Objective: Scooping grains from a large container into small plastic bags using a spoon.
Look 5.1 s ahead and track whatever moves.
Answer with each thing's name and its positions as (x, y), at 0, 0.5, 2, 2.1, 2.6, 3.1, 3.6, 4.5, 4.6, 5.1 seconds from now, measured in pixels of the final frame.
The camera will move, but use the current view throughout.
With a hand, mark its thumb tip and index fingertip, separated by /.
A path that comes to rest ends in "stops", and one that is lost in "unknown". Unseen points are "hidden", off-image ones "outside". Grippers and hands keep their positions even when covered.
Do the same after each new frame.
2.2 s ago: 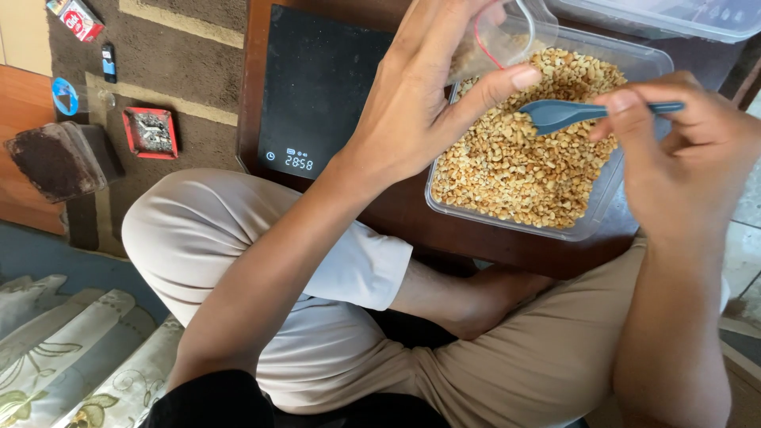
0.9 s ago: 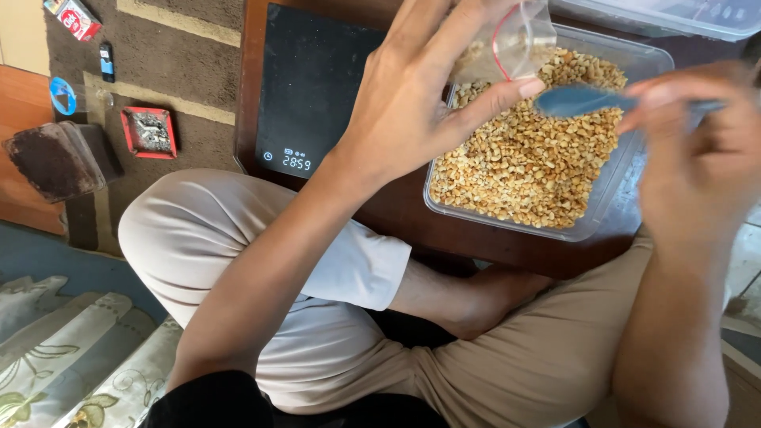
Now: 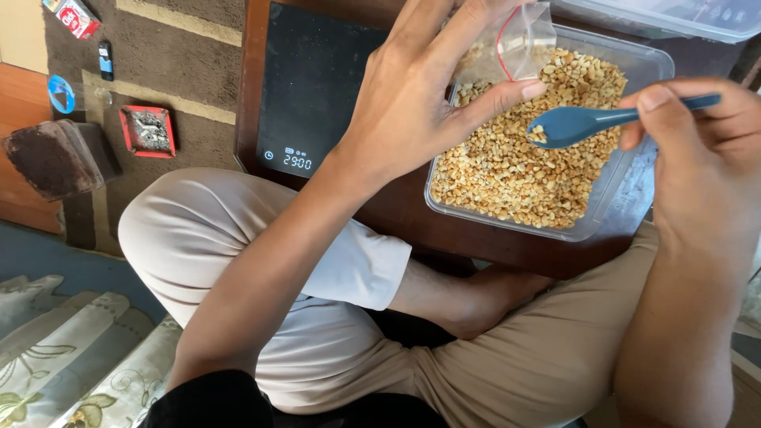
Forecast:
blue plastic spoon: (604, 119) (595, 119) (669, 64) (669, 62) (667, 60) (657, 66) (663, 59) (582, 108) (572, 126) (615, 111)
small clear zip bag with red seal: (504, 48) (505, 52) (378, 28) (382, 33) (378, 35) (378, 35) (383, 36) (415, 38) (420, 44) (436, 31)
left hand: (535, 88)/outside (535, 89)/outside (391, 53)/(372, 9) (393, 60)/(376, 10) (419, 16)/outside outside/(341, 13) (388, 73)/(377, 11) (407, 34)/(405, 13) (430, 38)/(432, 21) (463, 54)/(457, 26)
right hand: (655, 98)/(653, 94) (634, 106)/(635, 98) (715, 95)/(708, 73) (708, 91)/(705, 73) (704, 84)/(702, 66) (697, 79)/(691, 66) (709, 75)/(700, 63) (598, 96)/(603, 96) (586, 119)/(592, 119) (666, 97)/(669, 91)

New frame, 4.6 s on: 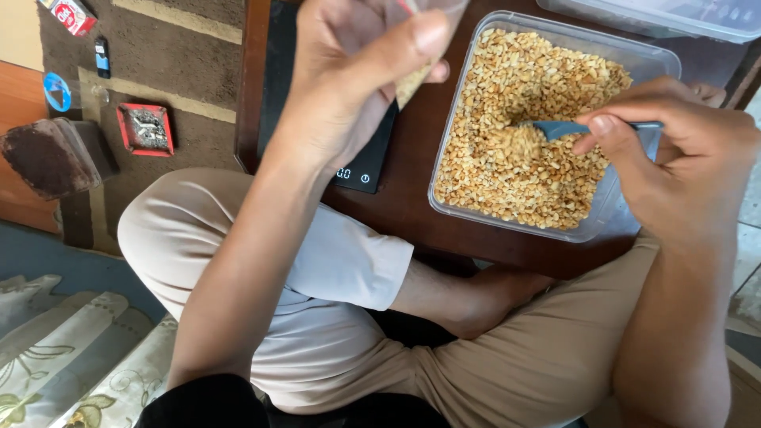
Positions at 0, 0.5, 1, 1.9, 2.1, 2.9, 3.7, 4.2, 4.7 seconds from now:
blue plastic spoon: (573, 127) (617, 113) (641, 101) (677, 77) (636, 83) (608, 112) (581, 100) (609, 96) (598, 102)
small clear zip bag with red seal: (419, 48) (435, 35) (465, 28) (481, 66) (492, 75) (471, 51) (494, 83) (466, 44) (462, 47)
left hand: (429, 41)/(431, 23) (463, 58)/(456, 28) (494, 80)/(478, 18) (520, 114)/(514, 17) (518, 123)/(527, 26) (521, 94)/(491, 24) (510, 126)/(525, 39) (502, 64)/(479, 27) (515, 78)/(479, 23)
right hand: (587, 120)/(593, 121) (669, 99)/(672, 93) (698, 86)/(687, 88) (749, 83)/(734, 80) (701, 110)/(689, 96) (659, 101)/(663, 92) (603, 128)/(608, 109) (636, 78)/(638, 91) (627, 87)/(631, 98)

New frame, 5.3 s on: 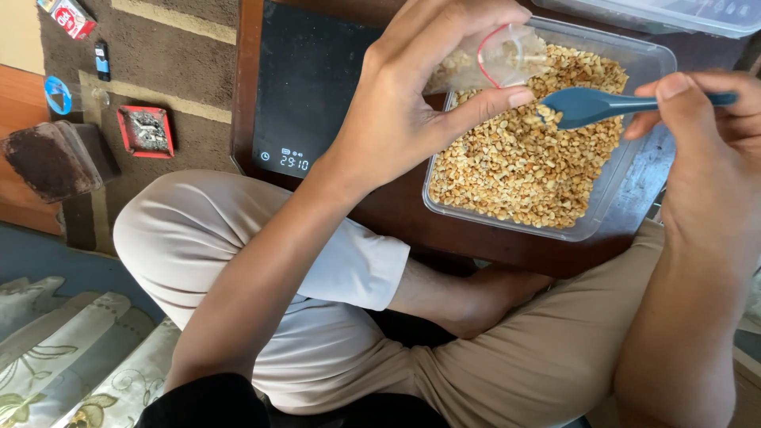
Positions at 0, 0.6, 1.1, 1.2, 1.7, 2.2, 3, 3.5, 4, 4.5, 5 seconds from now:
blue plastic spoon: (618, 105) (607, 89) (607, 87) (576, 109) (564, 128) (632, 108) (656, 92) (627, 83) (608, 80) (577, 106) (604, 108)
small clear zip bag with red seal: (487, 59) (491, 79) (483, 55) (485, 55) (481, 56) (484, 58) (491, 68) (494, 82) (409, 37) (415, 40) (459, 34)
left hand: (527, 97)/(517, 15) (514, 118)/(522, 33) (527, 85)/(507, 9) (525, 85)/(511, 10) (519, 84)/(507, 13) (521, 86)/(508, 12) (513, 107)/(514, 24) (525, 119)/(526, 44) outside (361, 13)/outside (501, 72)/(468, 14)
right hand: (676, 87)/(680, 82) (651, 102)/(643, 89) (624, 77)/(625, 94) (590, 100)/(596, 100) (580, 118)/(586, 118) (683, 90)/(690, 87) (725, 81)/(709, 83) (697, 101)/(689, 89) (626, 75)/(638, 77) (606, 91)/(616, 92) (637, 89)/(639, 95)

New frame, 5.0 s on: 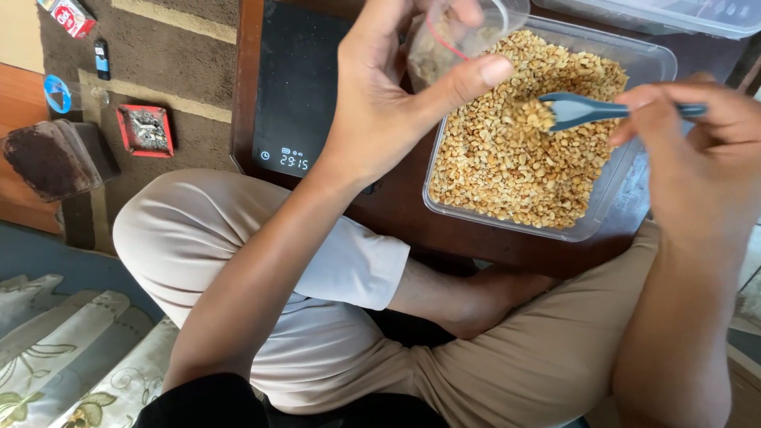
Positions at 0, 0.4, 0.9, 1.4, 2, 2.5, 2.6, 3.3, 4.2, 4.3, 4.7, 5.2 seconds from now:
blue plastic spoon: (604, 111) (622, 110) (659, 91) (679, 63) (618, 93) (628, 110) (631, 108) (664, 82) (587, 111) (593, 106) (620, 110) (636, 102)
small clear zip bag with red seal: (459, 38) (468, 47) (493, 81) (491, 75) (340, 26) (485, 69) (485, 68) (497, 93) (411, 51) (414, 54) (428, 50) (471, 57)
left hand: (501, 76)/(468, 18) (513, 100)/(481, 23) (527, 120)/(522, 43) (535, 115)/(520, 29) (405, 6)/outside (532, 133)/(515, 19) (532, 131)/(514, 19) (529, 141)/(527, 49) (323, 5)/(467, 7) (336, 19)/(471, 9) (390, 37)/outside (521, 110)/(480, 13)
right hand: (636, 92)/(638, 98) (681, 89)/(681, 90) (738, 85)/(720, 85) (748, 90)/(729, 71) (645, 80)/(658, 87) (690, 89)/(692, 87) (698, 90)/(701, 82) (740, 91)/(724, 82) (612, 90)/(614, 102) (618, 88)/(615, 99) (694, 84)/(689, 81) (713, 80)/(707, 80)

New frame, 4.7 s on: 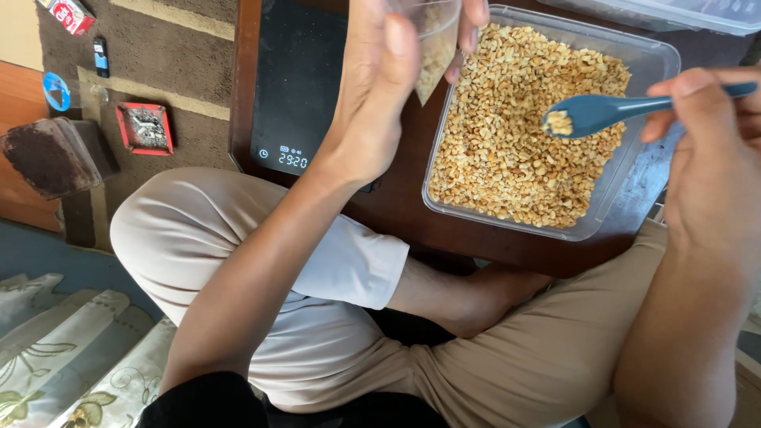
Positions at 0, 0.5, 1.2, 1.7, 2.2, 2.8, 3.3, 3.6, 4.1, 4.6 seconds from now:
blue plastic spoon: (625, 108) (643, 99) (620, 99) (631, 85) (592, 112) (615, 110) (639, 98) (644, 94) (666, 97) (638, 76)
small clear zip bag with red seal: (433, 45) (476, 53) (502, 84) (487, 47) (480, 45) (492, 48) (488, 47) (500, 55) (525, 86) (492, 45)
left hand: (394, 32)/outside (527, 108)/(486, 8) (524, 118)/(534, 41) (516, 83)/(502, 1) (506, 82)/(492, 5) (516, 98)/outside (505, 90)/outside (525, 99)/(503, 5) (547, 118)/(541, 39) (511, 78)/(492, 11)
right hand: (702, 81)/(697, 78) (722, 77)/(715, 77) (688, 133)/(674, 114) (668, 70)/(672, 75) (633, 93)/(632, 96) (673, 90)/(676, 86) (709, 77)/(712, 68) (716, 76)/(709, 73) (740, 122)/(718, 98) (687, 73)/(681, 70)

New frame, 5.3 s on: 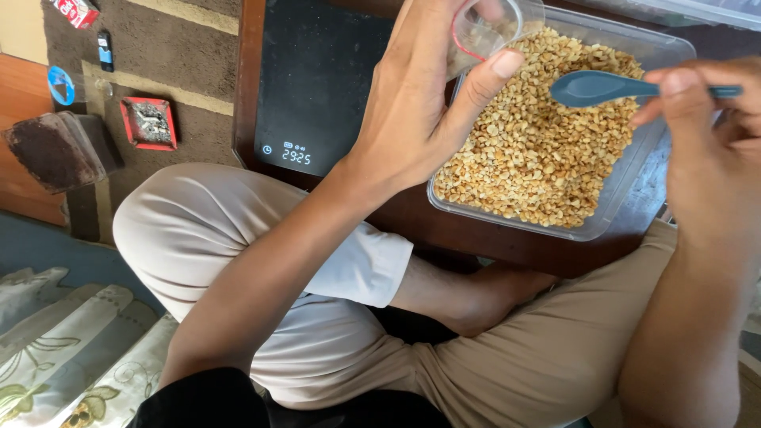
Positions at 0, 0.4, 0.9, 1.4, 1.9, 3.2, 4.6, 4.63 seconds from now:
blue plastic spoon: (630, 87) (635, 105) (657, 95) (684, 84) (683, 68) (654, 98) (725, 41) (722, 44)
small clear zip bag with red seal: (492, 33) (502, 38) (507, 50) (513, 70) (520, 67) (509, 51) (477, 24) (463, 18)
left hand: (512, 59)/outside (523, 69)/outside (541, 92)/(512, 0) (547, 112)/(543, 19) (544, 104)/(541, 13) (530, 92)/outside (508, 55)/outside (499, 45)/outside
right hand: (668, 76)/(670, 79) (701, 85)/(703, 76) (740, 74)/(716, 79) outside/(744, 76) (754, 103)/(736, 73) (736, 71)/(704, 85) outside/(731, 121) outside/(730, 120)

